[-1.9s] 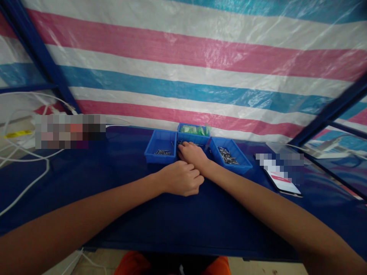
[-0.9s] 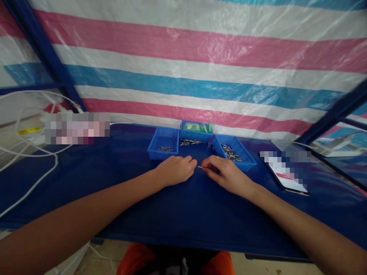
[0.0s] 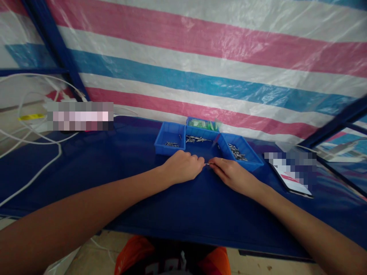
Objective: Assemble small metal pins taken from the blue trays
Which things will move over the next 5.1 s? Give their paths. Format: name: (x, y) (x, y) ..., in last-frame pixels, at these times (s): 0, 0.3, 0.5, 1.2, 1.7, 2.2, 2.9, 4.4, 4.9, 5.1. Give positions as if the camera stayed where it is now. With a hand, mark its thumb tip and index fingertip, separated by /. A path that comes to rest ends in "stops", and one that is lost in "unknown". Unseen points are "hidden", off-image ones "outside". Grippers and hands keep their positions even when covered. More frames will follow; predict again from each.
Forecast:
left hand: (203, 165)/(195, 165) (204, 165)/(196, 165) (205, 167)/(199, 166) (206, 169)/(205, 168) (203, 169)/(202, 168) (203, 166)/(198, 166) (203, 167)/(198, 167) (200, 164)/(200, 164) stops
right hand: (211, 166)/(206, 167) (212, 167)/(208, 168) (212, 168)/(209, 169) (210, 170)/(209, 173) (211, 172)/(209, 171) (212, 168)/(209, 171) (212, 169)/(209, 171) (215, 168)/(211, 168) stops

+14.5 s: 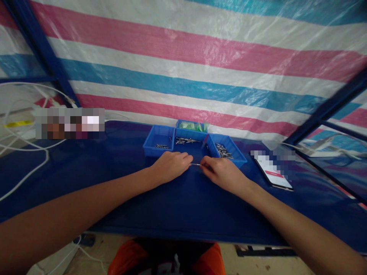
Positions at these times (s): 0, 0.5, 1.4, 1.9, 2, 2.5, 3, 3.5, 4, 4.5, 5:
left hand: (189, 165)/(186, 164) (188, 164)/(185, 164) (189, 163)/(185, 163) (188, 161)/(187, 161) (189, 161)/(190, 157) (186, 164)/(184, 163) stops
right hand: (203, 167)/(202, 167) (202, 168)/(202, 168) (201, 169)/(197, 165) (200, 172)/(197, 169) (201, 171)/(198, 168) (218, 153)/(221, 151) (209, 157)/(212, 159) (207, 163)/(219, 173) (199, 172)/(194, 165) (198, 167)/(199, 157) (192, 161)/(197, 148)

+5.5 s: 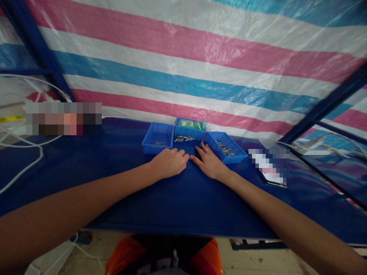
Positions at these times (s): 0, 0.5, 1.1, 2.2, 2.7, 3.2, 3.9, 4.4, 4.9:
small metal pin: hidden hidden (196, 154) (192, 163) (194, 162) (194, 160) (194, 160) (195, 161) hidden
left hand: (185, 162)/(183, 161) (185, 162)/(183, 160) (186, 162)/(183, 161) (188, 165)/(185, 164) (190, 165)/(186, 163) (190, 164)/(186, 162) (191, 164)/(186, 162) (193, 164)/(189, 162) (195, 165)/(190, 164)
right hand: (191, 158)/(195, 147) (192, 158)/(196, 148) (199, 161)/(195, 157) (198, 165)/(192, 164) (198, 163)/(196, 165) stops

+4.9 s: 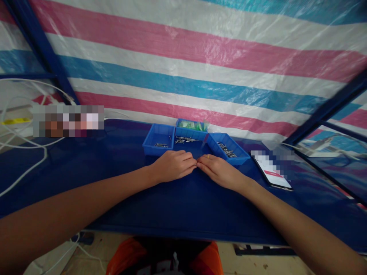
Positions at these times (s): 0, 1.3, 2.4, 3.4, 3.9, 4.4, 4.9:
left hand: (196, 167)/(191, 165) (191, 168)/(188, 168) (188, 164)/(187, 163) stops
right hand: (198, 165)/(196, 168) (196, 168)/(197, 171) (201, 165)/(200, 167) (217, 154)/(219, 150) (214, 155)/(215, 151) (214, 156)/(216, 150) (201, 165)/(196, 161)

